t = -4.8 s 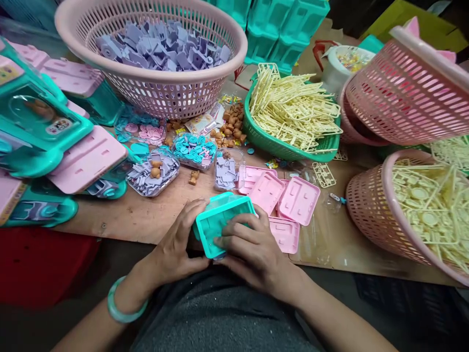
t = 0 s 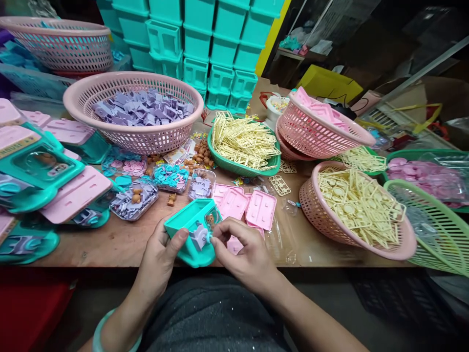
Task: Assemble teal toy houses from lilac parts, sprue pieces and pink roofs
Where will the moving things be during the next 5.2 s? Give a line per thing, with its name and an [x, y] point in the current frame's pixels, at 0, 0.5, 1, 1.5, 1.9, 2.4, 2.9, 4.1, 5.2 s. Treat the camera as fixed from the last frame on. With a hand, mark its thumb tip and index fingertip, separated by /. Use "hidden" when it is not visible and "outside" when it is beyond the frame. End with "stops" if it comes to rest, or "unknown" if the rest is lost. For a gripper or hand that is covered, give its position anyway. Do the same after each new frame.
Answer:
teal toy house with lilac part and bear window: [193, 231] [196, 233] [201, 235] [200, 237] [193, 243] [193, 242] [209, 224] stops
small blue knob: [209, 237] [215, 241] [219, 249] [212, 256] [179, 247] [190, 272] [203, 248] hidden hidden
cream sprue frames: [280, 185] [280, 185] [280, 185] [280, 185] [280, 185] [280, 185] [280, 185] [246, 171] [274, 212]
left hand: [187, 226]/[186, 219] [196, 231]/[190, 221] [205, 239]/[191, 221] [203, 246]/[189, 223] [170, 226]/[178, 219] [187, 261]/[179, 219] [202, 235]/[190, 192] [257, 164]/[263, 158] [287, 203]/[304, 198]
right hand: [215, 238]/[215, 244] [220, 243]/[220, 250] [224, 250]/[222, 259] [219, 261]/[216, 264] [220, 255]/[225, 233] [210, 260]/[223, 224] [255, 214]/[248, 211] [309, 180]/[309, 170] [391, 213]/[393, 203]

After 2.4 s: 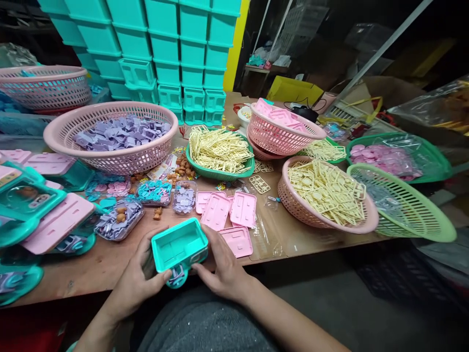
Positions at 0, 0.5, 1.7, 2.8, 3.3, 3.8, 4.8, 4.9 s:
teal toy house with lilac part and bear window: [180, 250] [193, 231] stops
small blue knob: [177, 280] [189, 254] hidden hidden hidden hidden hidden hidden
cream sprue frames: [259, 183] [259, 183] [224, 177] [255, 210] [228, 210] [168, 214] [188, 204] [189, 201]
left hand: [172, 268]/[165, 231] [186, 242]/[173, 203] [229, 170]/[233, 164] [258, 199]/[271, 193] [245, 209]/[238, 194] [168, 191]/[180, 179] [191, 200]/[190, 176] [182, 194]/[182, 175]
right hand: [197, 266]/[203, 228] [234, 215]/[227, 213] [276, 177]/[274, 168] [332, 194]/[330, 185] [252, 221]/[243, 203] [219, 189]/[220, 185] [191, 209]/[190, 197] [192, 206]/[190, 198]

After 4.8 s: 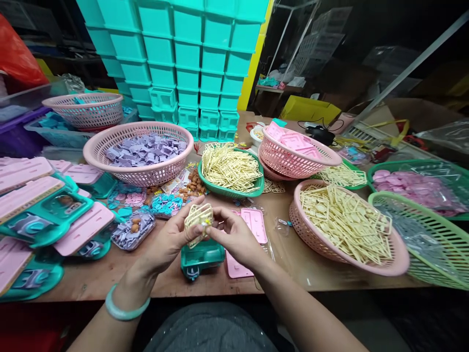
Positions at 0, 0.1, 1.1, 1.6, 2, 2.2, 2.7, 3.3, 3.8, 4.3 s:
teal toy house with lilac part and bear window: [202, 256] [202, 256] [202, 256] [202, 256] [202, 256] [202, 256] [202, 256] [197, 255] [193, 255] [199, 252]
cream sprue frames: [198, 221] [199, 219] [155, 227] [158, 224] [159, 226] [158, 227] [181, 229] [195, 244] [194, 251] [199, 246]
small bag of coloured beads: [204, 225] [203, 222] [158, 222] [160, 219] [160, 220] [159, 221] hidden hidden hidden hidden
white sticker sheet: hidden hidden hidden hidden [178, 177] [176, 174] [174, 214] hidden hidden hidden
left hand: [202, 221]/[202, 195] [194, 214]/[194, 193] [158, 214]/[164, 209] [158, 211]/[165, 206] [158, 212]/[166, 207] [156, 213]/[164, 209] [178, 201]/[182, 195] [197, 268]/[189, 221] [196, 266]/[190, 233] [192, 246]/[192, 252]
right hand: [201, 228]/[201, 216] [202, 226]/[201, 217] [182, 185]/[182, 185] [179, 181]/[181, 184] [181, 171]/[177, 173] [181, 163]/[179, 167] [171, 200]/[175, 187] [204, 250]/[198, 248] [201, 252]/[190, 244] [207, 244]/[204, 246]

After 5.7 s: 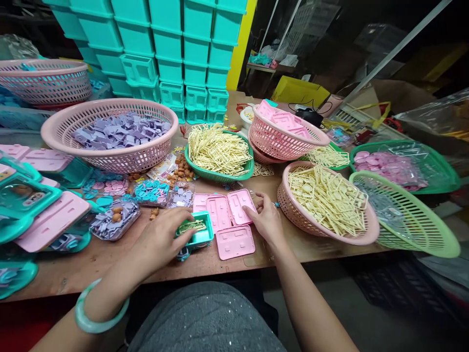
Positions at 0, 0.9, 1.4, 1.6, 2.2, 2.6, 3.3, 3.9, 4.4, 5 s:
teal toy house with lilac part and bear window: [196, 232] [195, 233] [187, 229] [185, 244] [187, 248] [188, 246] [186, 244] [198, 251] [166, 281] outside
small blue knob: hidden hidden hidden hidden hidden hidden [167, 247] [183, 249] [152, 297] hidden
pink roof: [241, 206] [244, 197] [189, 245] [191, 232] [187, 231] [187, 233] [182, 219] [193, 227] [158, 253] hidden
left hand: [193, 227]/[194, 226] [194, 215]/[197, 211] [164, 232]/[171, 216] [169, 235]/[173, 215] [170, 233]/[172, 212] [177, 242]/[174, 215] [170, 270]/[167, 207] [190, 289]/[180, 228] [149, 320]/[133, 255] unknown
right hand: [245, 206]/[253, 195] [250, 191]/[247, 195] [201, 258]/[197, 259] [199, 252]/[200, 247] [192, 256]/[177, 220] [194, 249]/[178, 223] [196, 251]/[186, 214] [206, 281]/[201, 221] [173, 284]/[166, 232] [50, 339]/outside

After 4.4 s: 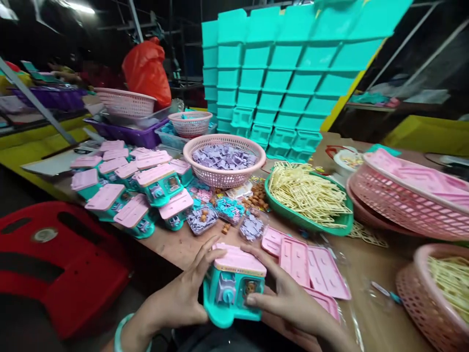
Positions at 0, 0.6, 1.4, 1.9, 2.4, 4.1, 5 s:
teal toy house with lilac part and bear window: [234, 291] [98, 197] hidden hidden hidden hidden hidden
pink roof: [239, 260] [84, 182] hidden hidden hidden hidden hidden
teal toy house shell: hidden hidden hidden hidden hidden [312, 76] [258, 277]
teal toy house shell: hidden hidden hidden hidden hidden [303, 123] outside
left hand: [217, 317]/[225, 250] [106, 203]/[48, 186] unknown
right hand: [251, 298]/[245, 246] [170, 275]/[168, 231] [209, 280]/[206, 268] [285, 271]/[287, 246] [293, 207]/[287, 198] [306, 124]/[334, 93] [402, 348]/outside

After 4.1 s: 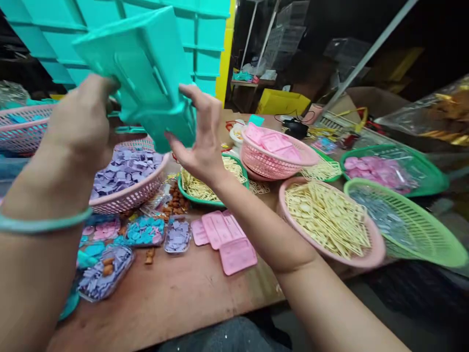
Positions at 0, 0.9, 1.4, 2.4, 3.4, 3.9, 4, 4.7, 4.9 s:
teal toy house shell: [136, 64] [193, 297] [192, 315] [174, 313] [187, 303] [190, 302] [190, 303] [184, 306] [186, 305]
teal toy house shell: [167, 125] [297, 266] stops
small lilac peg: hidden hidden hidden [190, 242] [194, 308] [195, 315] [198, 307] [192, 309] [196, 305]
right hand: [167, 128]/[177, 87] [285, 272]/[317, 272] [176, 240]/[178, 243] [185, 251]/[185, 249] [195, 313]/[199, 330] [199, 315]/[202, 335] [198, 313]/[202, 336] [194, 316]/[193, 327] [198, 308]/[198, 325]

